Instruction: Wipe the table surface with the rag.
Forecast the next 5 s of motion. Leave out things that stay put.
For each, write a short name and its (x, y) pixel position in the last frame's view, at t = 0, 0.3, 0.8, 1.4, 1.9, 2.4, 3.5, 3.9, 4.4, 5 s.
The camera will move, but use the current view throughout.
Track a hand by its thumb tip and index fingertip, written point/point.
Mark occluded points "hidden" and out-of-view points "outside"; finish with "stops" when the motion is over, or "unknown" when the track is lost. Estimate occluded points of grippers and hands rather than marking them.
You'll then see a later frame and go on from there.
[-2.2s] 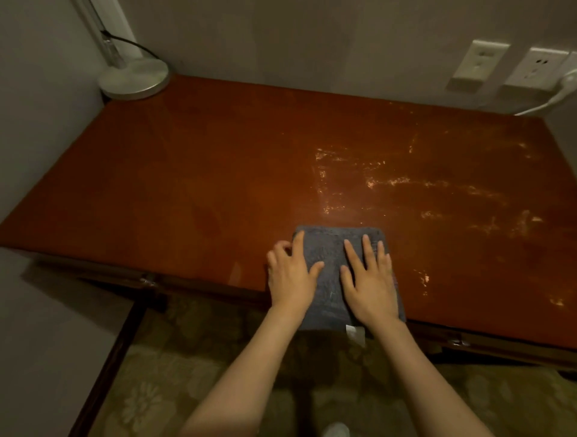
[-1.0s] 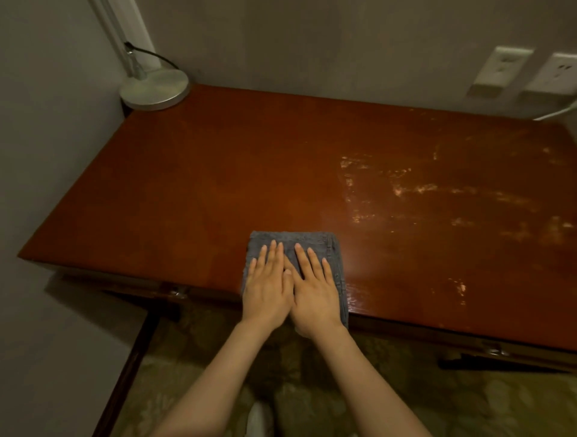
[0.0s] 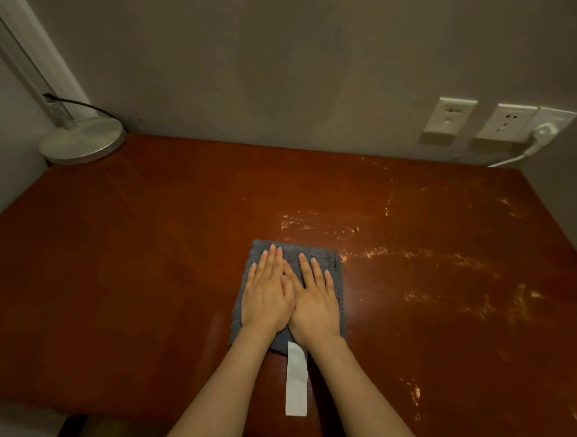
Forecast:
gray-blue rag with white tag: (289, 296) (290, 264) (275, 208) (277, 169) (285, 168) (350, 173) (454, 186) (398, 177) (328, 207) (423, 201)
left hand: (283, 269)/(276, 240) (281, 239)/(272, 216) (264, 188)/(251, 173) (270, 151)/(262, 136) (280, 152)/(274, 137) (346, 156)/(338, 141) (436, 166)/(440, 153) (387, 153)/(390, 136) (311, 194)/(304, 171) (411, 187)/(407, 167)
right hand: (280, 289)/(287, 252) (278, 259)/(282, 224) (264, 204)/(266, 177) (270, 163)/(273, 141) (281, 164)/(283, 140) (346, 169)/(348, 145) (449, 175)/(453, 168) (398, 165)/(393, 160) (308, 203)/(304, 184) (402, 195)/(408, 176)

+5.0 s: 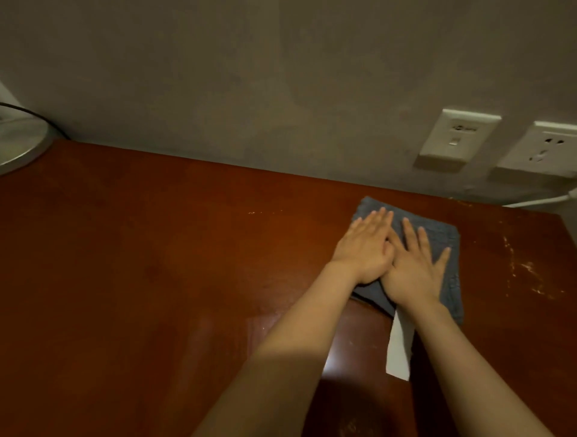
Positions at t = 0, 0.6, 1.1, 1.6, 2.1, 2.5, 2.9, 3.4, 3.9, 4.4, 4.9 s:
gray-blue rag with white tag: (404, 259) (295, 247) (282, 228) (397, 232) (350, 270) (295, 326) (275, 396) (283, 350) outside outside outside
left hand: (388, 238)/(387, 206) (272, 217)/(275, 207) (256, 206)/(255, 181) (389, 214)/(373, 189) (335, 239)/(328, 225) (262, 299)/(269, 270) (247, 359)/(255, 310) (259, 315)/(262, 278) outside/(221, 412) outside outside
right hand: (376, 246)/(388, 219) (284, 234)/(296, 218) (258, 214)/(262, 189) (379, 219)/(394, 193) (314, 265)/(336, 225) (240, 333)/(274, 273) (243, 381)/(264, 314) (261, 325)/(272, 287) outside/(232, 427) outside outside

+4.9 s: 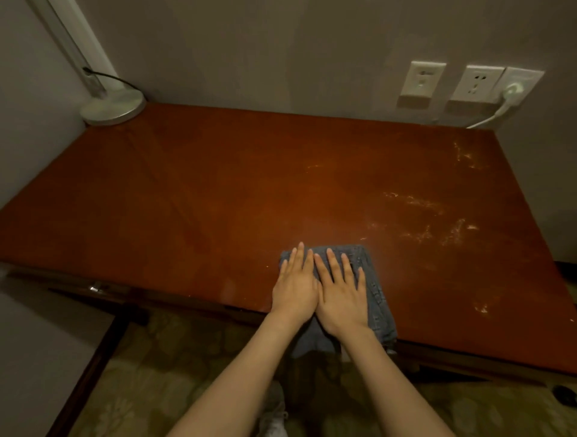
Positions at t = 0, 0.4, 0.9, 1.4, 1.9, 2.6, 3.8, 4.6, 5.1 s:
gray-blue rag with white tag: (332, 297) (314, 267) (280, 297) (286, 283) (309, 212) (335, 172) (456, 150) (489, 167) (488, 171)
left hand: (313, 269)/(309, 243) (286, 239)/(289, 226) (243, 283)/(244, 271) (264, 265)/(257, 242) (295, 194)/(289, 175) (324, 153)/(320, 138) (446, 132)/(441, 117) (492, 150)/(488, 135) (484, 153)/(479, 137)
right hand: (312, 278)/(320, 249) (288, 249)/(295, 223) (236, 308)/(247, 265) (264, 262)/(265, 240) (297, 191)/(298, 176) (328, 152)/(330, 140) (451, 131)/(450, 122) (497, 150)/(497, 141) (485, 159)/(488, 147)

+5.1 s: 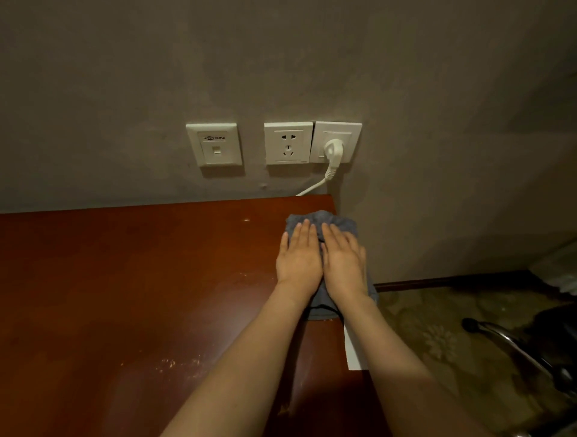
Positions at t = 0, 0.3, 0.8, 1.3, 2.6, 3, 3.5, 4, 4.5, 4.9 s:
gray-blue rag with white tag: (326, 265) (316, 244) (328, 231) (332, 266) (304, 276) (283, 314) (278, 333) (301, 247) (290, 299) (278, 250)
left hand: (315, 242)/(308, 216) (298, 221)/(293, 197) (328, 209)/(324, 189) (331, 244)/(330, 217) (265, 249)/(265, 227) (238, 293)/(238, 263) (238, 315)/(251, 307) (272, 234)/(272, 216) (267, 283)/(257, 269) (252, 237)/(250, 214)
right hand: (320, 247)/(324, 227) (308, 216)/(309, 198) (333, 208)/(340, 197) (336, 241)/(338, 221) (272, 254)/(273, 229) (245, 300)/(245, 267) (255, 309)/(261, 291) (282, 224)/(290, 207) (268, 277)/(269, 261) (260, 227)/(260, 212)

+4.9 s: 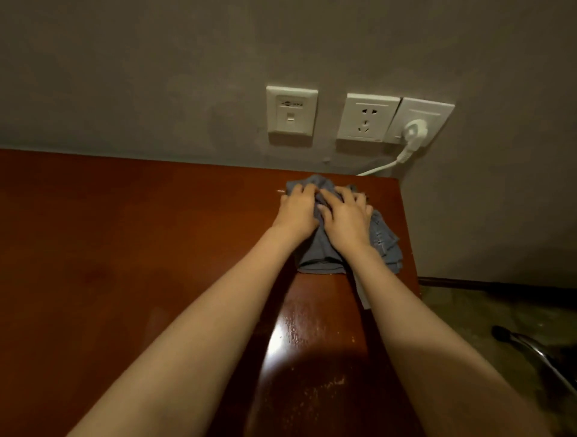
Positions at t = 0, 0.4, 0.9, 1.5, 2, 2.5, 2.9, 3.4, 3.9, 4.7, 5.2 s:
gray-blue rag with white tag: (337, 229) (303, 309) (240, 311) (192, 323) outside outside outside outside outside outside outside
left hand: (314, 212)/(314, 188) (270, 295)/(268, 262) (195, 312)/(195, 277) (150, 320)/(152, 281) outside outside outside outside outside outside outside
right hand: (323, 203)/(323, 188) (283, 283)/(276, 267) (210, 289)/(205, 279) (175, 293)/(167, 271) outside outside outside outside outside outside outside

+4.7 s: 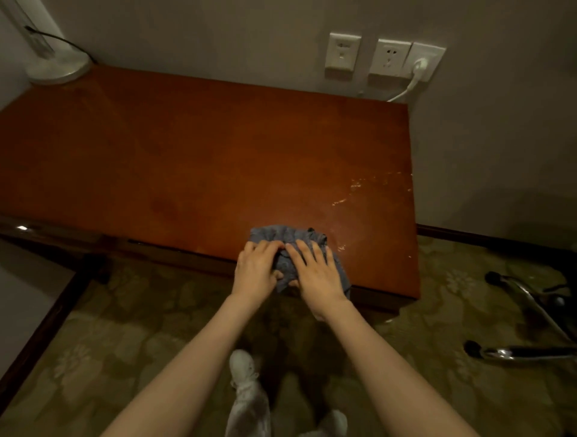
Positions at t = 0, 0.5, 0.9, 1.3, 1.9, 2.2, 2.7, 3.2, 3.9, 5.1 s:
gray-blue rag with white tag: (296, 263) (327, 247) (307, 242) (366, 252) (454, 222) (381, 219) (324, 204) (385, 205) (427, 173) (448, 187)
left hand: (281, 269)/(280, 240) (300, 246)/(310, 220) (296, 242)/(290, 222) (355, 253)/(338, 233) (451, 228)/(436, 202) (367, 219)/(365, 194) (301, 210)/(306, 191) (370, 206)/(373, 186) (417, 170)/(420, 154) (437, 181)/(444, 168)
right hand: (290, 276)/(288, 238) (327, 258)/(323, 216) (304, 249)/(299, 217) (363, 253)/(349, 229) (458, 227)/(443, 201) (388, 219)/(381, 189) (325, 200)/(321, 180) (378, 220)/(383, 198) (431, 170)/(432, 152) (451, 179)/(456, 166)

